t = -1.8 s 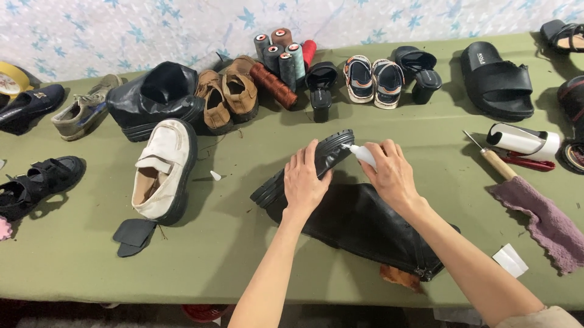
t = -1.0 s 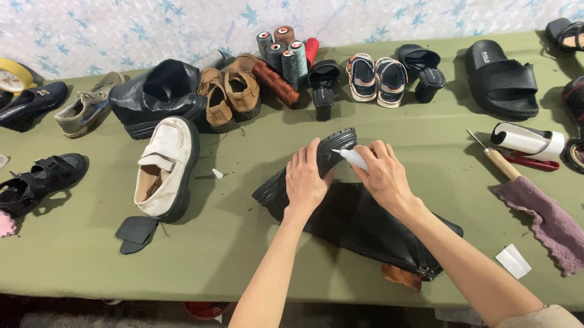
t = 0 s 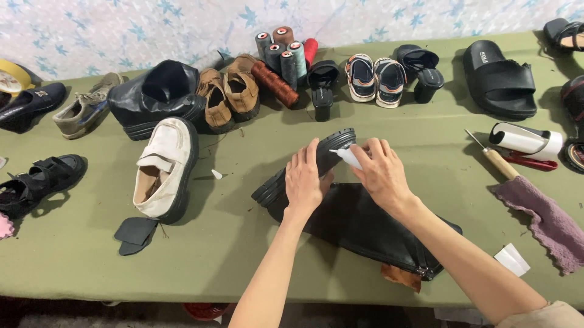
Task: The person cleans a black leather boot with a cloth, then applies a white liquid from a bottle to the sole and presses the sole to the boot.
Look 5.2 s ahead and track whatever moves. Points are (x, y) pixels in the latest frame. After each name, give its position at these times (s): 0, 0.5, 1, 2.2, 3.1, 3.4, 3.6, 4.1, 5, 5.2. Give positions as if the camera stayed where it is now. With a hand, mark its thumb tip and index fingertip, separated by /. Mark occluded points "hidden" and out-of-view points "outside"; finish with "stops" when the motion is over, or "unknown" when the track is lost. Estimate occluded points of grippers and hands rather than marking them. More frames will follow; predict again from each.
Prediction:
small white glue bottle: (349, 158) (355, 157) (370, 153) (366, 155) (358, 159) (356, 159) (352, 160) (349, 162) stops
right hand: (355, 168)/(354, 150) (359, 166)/(359, 148) (368, 162)/(373, 145) (365, 161)/(370, 146) (357, 165)/(362, 150) (355, 165)/(359, 150) (352, 167)/(356, 152) (349, 169)/(352, 154) (351, 171)/(355, 154) (347, 171)/(351, 157)

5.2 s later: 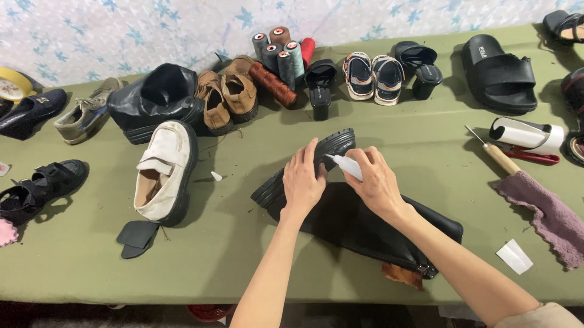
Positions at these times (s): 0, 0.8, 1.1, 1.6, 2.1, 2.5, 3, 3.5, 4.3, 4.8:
small white glue bottle: (349, 165) (346, 165) (352, 161) (360, 157) (364, 156) (368, 153) (365, 154) (358, 158) (351, 162) (345, 166)
right hand: (346, 171)/(349, 156) (345, 171)/(346, 156) (351, 168)/(353, 152) (357, 163)/(361, 148) (361, 162)/(366, 147) (363, 158)/(369, 145) (361, 159)/(366, 144) (355, 164)/(359, 150) (348, 167)/(353, 153) (343, 171)/(345, 157)

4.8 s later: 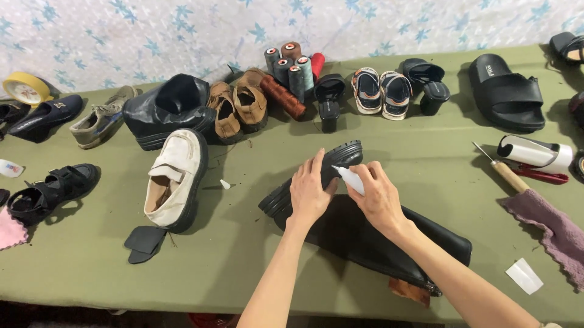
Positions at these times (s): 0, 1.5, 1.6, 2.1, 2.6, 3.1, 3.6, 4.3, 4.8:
small white glue bottle: (352, 179) (363, 173) (366, 172) (377, 169) (405, 166) (408, 168) (384, 160) (375, 170) (363, 174)
left hand: (336, 181)/(322, 151) (336, 182)/(322, 151) (336, 182)/(322, 151) (337, 184)/(322, 152) (339, 194)/(321, 150) (336, 206)/(328, 177) (326, 191)/(302, 172) stops
right hand: (350, 184)/(353, 170) (360, 179)/(365, 165) (362, 178)/(367, 164) (371, 175)/(379, 161) (404, 171)/(419, 160) (400, 177)/(414, 168) (377, 171)/(391, 150) (370, 181)/(373, 163) (358, 181)/(361, 163)

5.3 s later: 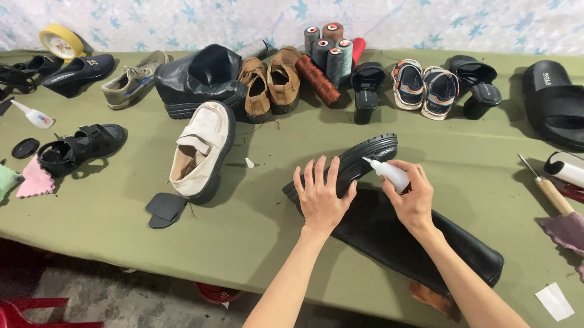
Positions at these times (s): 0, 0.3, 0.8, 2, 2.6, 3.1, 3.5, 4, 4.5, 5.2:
small white glue bottle: (391, 174) (396, 171) (396, 172) (391, 171) (400, 171) (395, 170) (406, 170) (410, 166) (411, 167) (414, 164)
right hand: (383, 178)/(391, 164) (388, 176)/(395, 162) (389, 176)/(395, 160) (383, 173)/(390, 159) (392, 174)/(399, 158) (390, 173)/(395, 159) (396, 172)/(404, 157) (401, 168)/(410, 153) (400, 167)/(409, 154) (405, 166)/(416, 152)

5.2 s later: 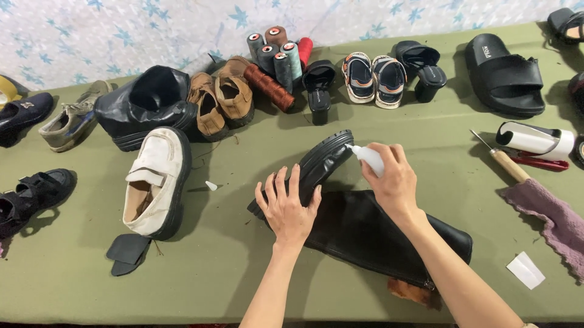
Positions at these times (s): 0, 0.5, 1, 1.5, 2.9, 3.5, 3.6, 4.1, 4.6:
small white glue bottle: (370, 159) (381, 156) (374, 159) (361, 165) (363, 166) (357, 167) (355, 167) (356, 172) (352, 168)
right hand: (362, 162)/(370, 147) (378, 154)/(382, 151) (368, 158)/(373, 153) (354, 166)/(359, 157) (355, 168)/(361, 160) (349, 172)/(357, 163) (348, 172)/(356, 163) (346, 175)/(354, 168) (343, 174)/(353, 165)

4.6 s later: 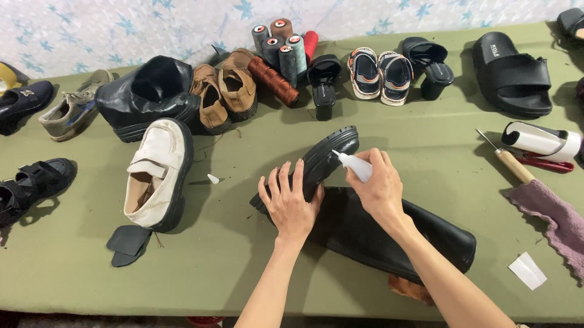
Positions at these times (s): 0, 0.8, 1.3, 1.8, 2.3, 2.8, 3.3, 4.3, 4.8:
left hand: (319, 185)/(300, 163) (319, 184)/(300, 162) (318, 184)/(301, 163) (318, 186)/(301, 163) (317, 185)/(300, 163) (319, 185)/(301, 163) (314, 173)/(301, 165) stops
right hand: (348, 170)/(358, 161) (346, 169)/(356, 160) (349, 176)/(359, 170) (343, 175)/(352, 165) (343, 172)/(352, 162) (345, 178)/(353, 169) (343, 175)/(352, 169) (345, 171)/(351, 172) (354, 173)/(365, 164)

